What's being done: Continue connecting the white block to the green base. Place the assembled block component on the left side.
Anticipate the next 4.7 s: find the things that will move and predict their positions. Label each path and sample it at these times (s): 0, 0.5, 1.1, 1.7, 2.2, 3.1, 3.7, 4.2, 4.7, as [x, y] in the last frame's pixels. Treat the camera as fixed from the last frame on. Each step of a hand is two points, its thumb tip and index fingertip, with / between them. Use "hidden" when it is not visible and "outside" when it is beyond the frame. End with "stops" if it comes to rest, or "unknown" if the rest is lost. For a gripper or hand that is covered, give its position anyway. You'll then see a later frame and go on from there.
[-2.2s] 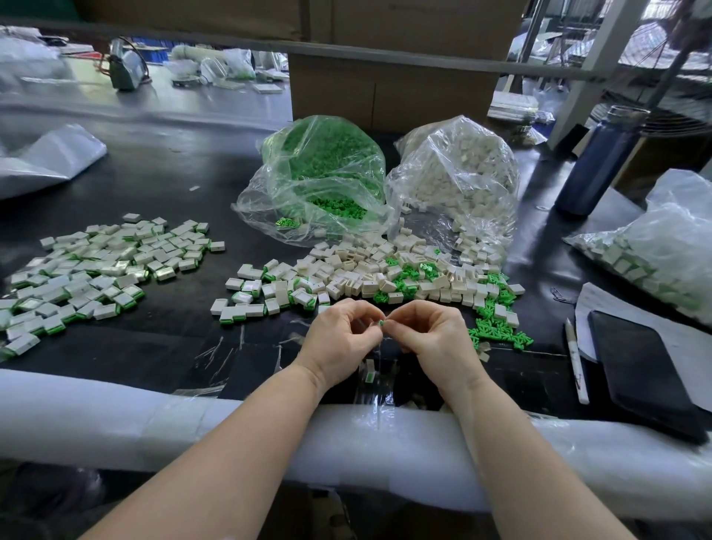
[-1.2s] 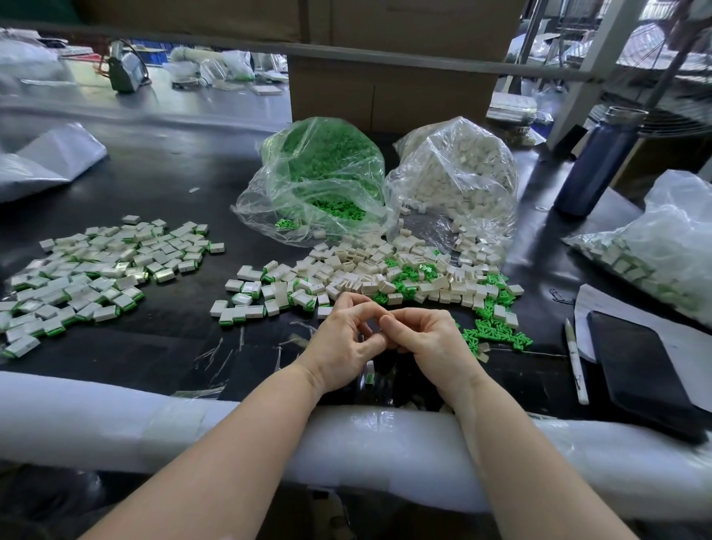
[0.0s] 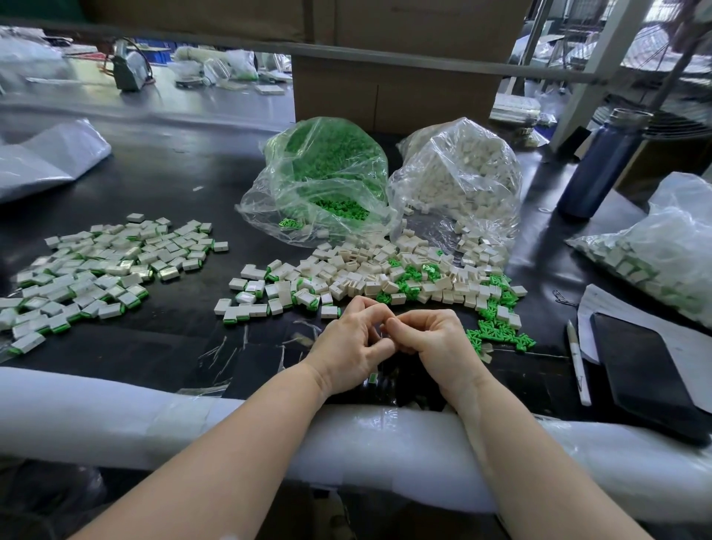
white block with green base: [382, 328] [382, 328] [392, 320] [389, 324] [354, 312] [297, 293] stops
left hand: [393, 340]/[403, 335] [393, 341]/[401, 335] [396, 324]/[396, 321] [393, 327]/[397, 321] [345, 301]/[354, 284] [366, 313]/[342, 283] [364, 315]/[335, 287] [377, 319]/[346, 283] [379, 317]/[375, 287]
right hand: [382, 323]/[376, 333] [381, 323]/[375, 330] [391, 306]/[383, 314] [388, 318]/[391, 321] [480, 306]/[491, 290] [403, 306]/[424, 279] [472, 313]/[508, 299] [467, 313]/[460, 299] [419, 306]/[424, 288]

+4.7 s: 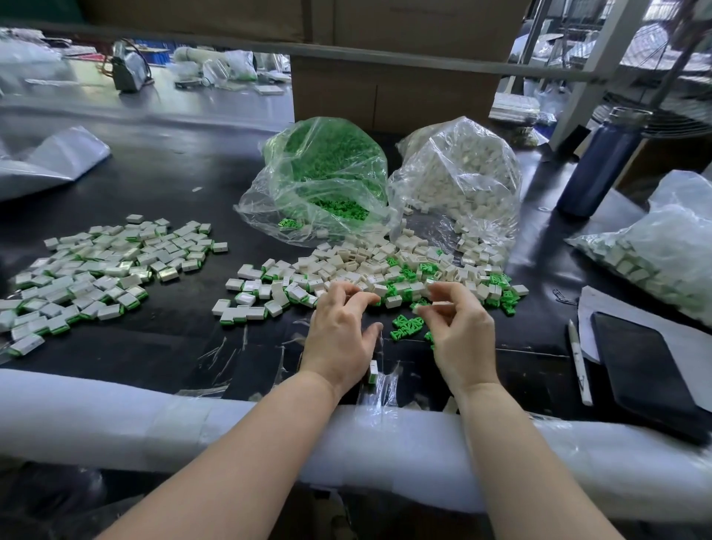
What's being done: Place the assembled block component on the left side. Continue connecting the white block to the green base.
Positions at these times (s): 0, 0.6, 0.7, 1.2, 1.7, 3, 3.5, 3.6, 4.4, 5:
left hand: [379, 317]/[375, 287] [391, 320]/[389, 312] [386, 320]/[388, 312] [385, 320]/[386, 316] [386, 316]/[391, 310] [389, 321]/[393, 318] [388, 319]/[395, 315] stops
right hand: [419, 305]/[423, 288] [430, 312]/[419, 305] [424, 319]/[411, 313] [393, 329]/[395, 322] [400, 318]/[403, 311] [394, 318]/[393, 319] [396, 315]/[389, 309] [395, 316]/[390, 304] [403, 308]/[395, 311] [396, 312]/[394, 313]

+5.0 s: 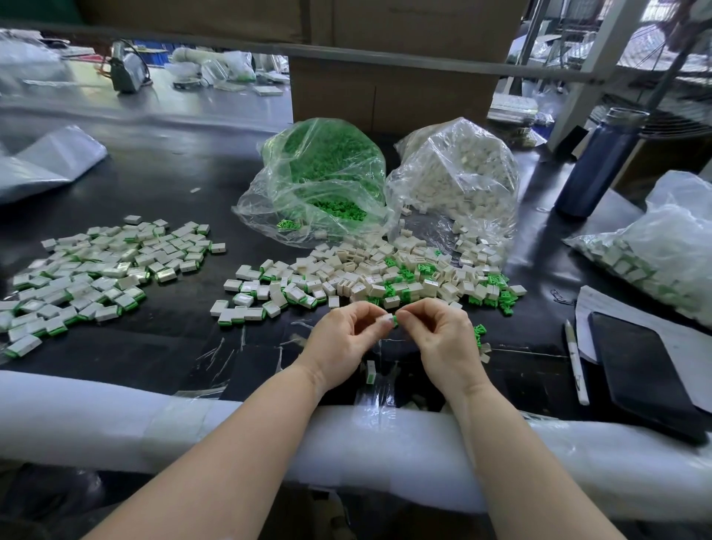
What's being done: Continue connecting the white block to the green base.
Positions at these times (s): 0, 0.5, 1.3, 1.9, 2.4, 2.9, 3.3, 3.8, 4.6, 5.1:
white block: [385, 320] [386, 319] [385, 335] [385, 321] [385, 334] [386, 337] [385, 321] [383, 324] [379, 330] [382, 323]
left hand: [391, 318]/[393, 320] [383, 315]/[390, 313] [383, 329]/[389, 327] [388, 321]/[390, 319] [386, 331]/[388, 329] [389, 334]/[391, 335] [392, 324]/[398, 320] [391, 328]/[397, 319] [393, 343]/[402, 335] [388, 328]/[394, 325]
right hand: [394, 312]/[392, 313] [393, 315]/[392, 325] [383, 329]/[388, 341] [393, 317]/[392, 318] [389, 325]/[390, 333] [387, 332]/[389, 340] [386, 320]/[391, 324] [381, 312]/[368, 324] [381, 324]/[377, 339] [385, 311]/[375, 314]

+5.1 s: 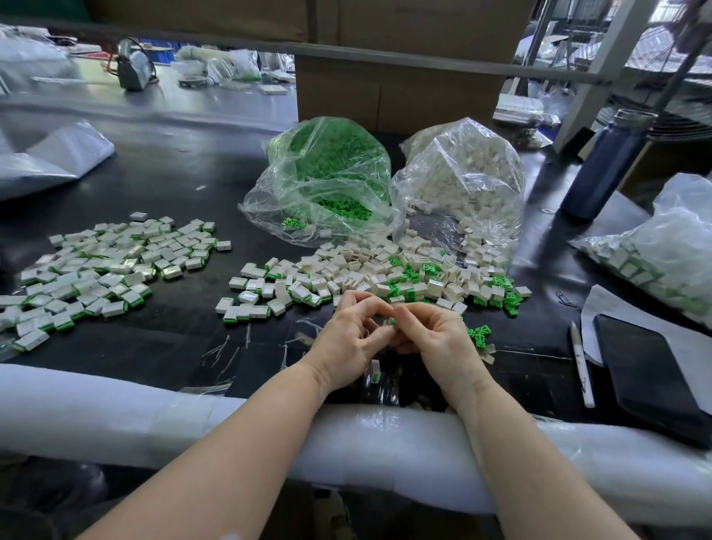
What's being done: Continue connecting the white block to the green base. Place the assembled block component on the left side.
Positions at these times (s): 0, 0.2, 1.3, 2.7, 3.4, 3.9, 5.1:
white block: [387, 323] [388, 321] hidden [317, 301] stops
green base: [392, 322] [392, 321] hidden [321, 308] stops
green base: hidden hidden hidden hidden [426, 323] [397, 319] [395, 324]
left hand: [393, 328]/[399, 325] [395, 326]/[396, 323] [346, 310]/[329, 291] [392, 324]/[397, 310] [390, 327]/[389, 314] [391, 324]/[394, 317] [390, 324]/[396, 320]
right hand: [390, 310]/[380, 313] [391, 318]/[392, 316] [419, 310]/[421, 318] [382, 323]/[388, 292] [407, 319]/[409, 317] [398, 317]/[399, 312] [396, 319]/[399, 321]

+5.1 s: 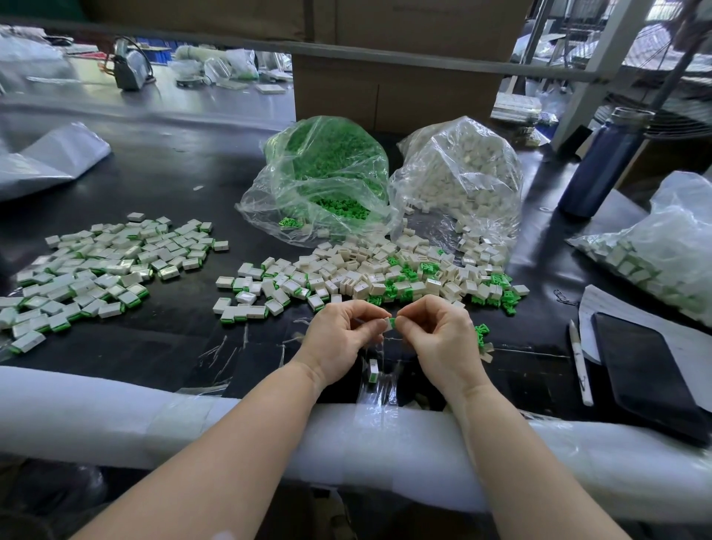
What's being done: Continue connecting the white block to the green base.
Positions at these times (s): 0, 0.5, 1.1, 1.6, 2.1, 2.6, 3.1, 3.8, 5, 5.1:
white block: [387, 324] [387, 321] [386, 326] [386, 330] [389, 340] [388, 346] [386, 323] [386, 316] hidden hidden
left hand: [388, 323]/[394, 319] [388, 320]/[394, 314] [385, 322]/[392, 320] [385, 325]/[393, 321] [388, 339]/[395, 335] [388, 342]/[395, 339] [386, 316]/[391, 320] [392, 326]/[394, 311] [385, 333]/[391, 337] [385, 332]/[390, 337]
right hand: [394, 318]/[397, 320] [396, 315]/[397, 316] [392, 322]/[394, 321] [389, 325]/[392, 325] [391, 338]/[397, 328] [392, 344]/[397, 334] [394, 316]/[391, 319] [396, 319]/[394, 317] [391, 331]/[391, 341] [391, 332]/[391, 342]

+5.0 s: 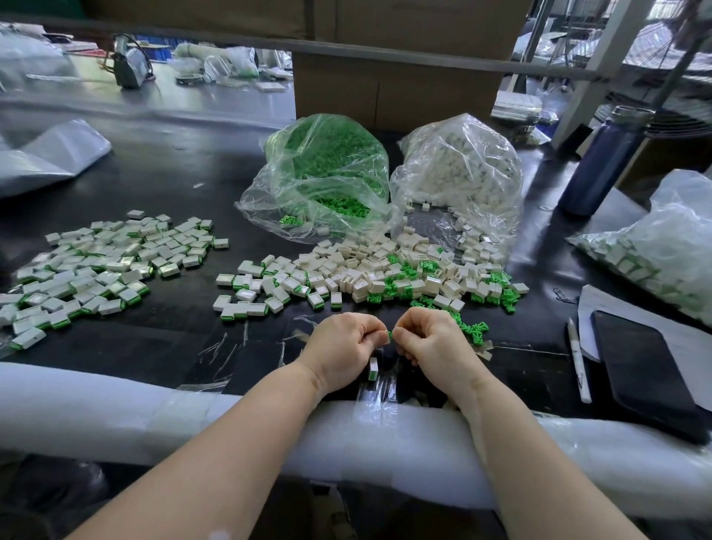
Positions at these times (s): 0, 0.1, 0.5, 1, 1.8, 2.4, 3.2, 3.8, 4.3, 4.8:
white block: hidden hidden [387, 334] [384, 322] [387, 332] [387, 335] [384, 324] [387, 331] [385, 320] [390, 317]
left hand: [384, 330]/[391, 335] [385, 330]/[390, 334] [385, 326]/[393, 332] [392, 325]/[391, 316] [385, 327]/[392, 332] [385, 329]/[391, 332] [393, 327]/[392, 319] [390, 330]/[393, 327] [395, 321]/[398, 320] [393, 322]/[395, 316]
right hand: [391, 329]/[391, 339] [390, 330]/[391, 340] [389, 323]/[391, 334] [395, 315]/[393, 313] [391, 323]/[394, 335] [390, 327]/[392, 337] [393, 316]/[393, 318] [387, 327]/[389, 335] [387, 318]/[389, 322] [393, 316]/[390, 311]

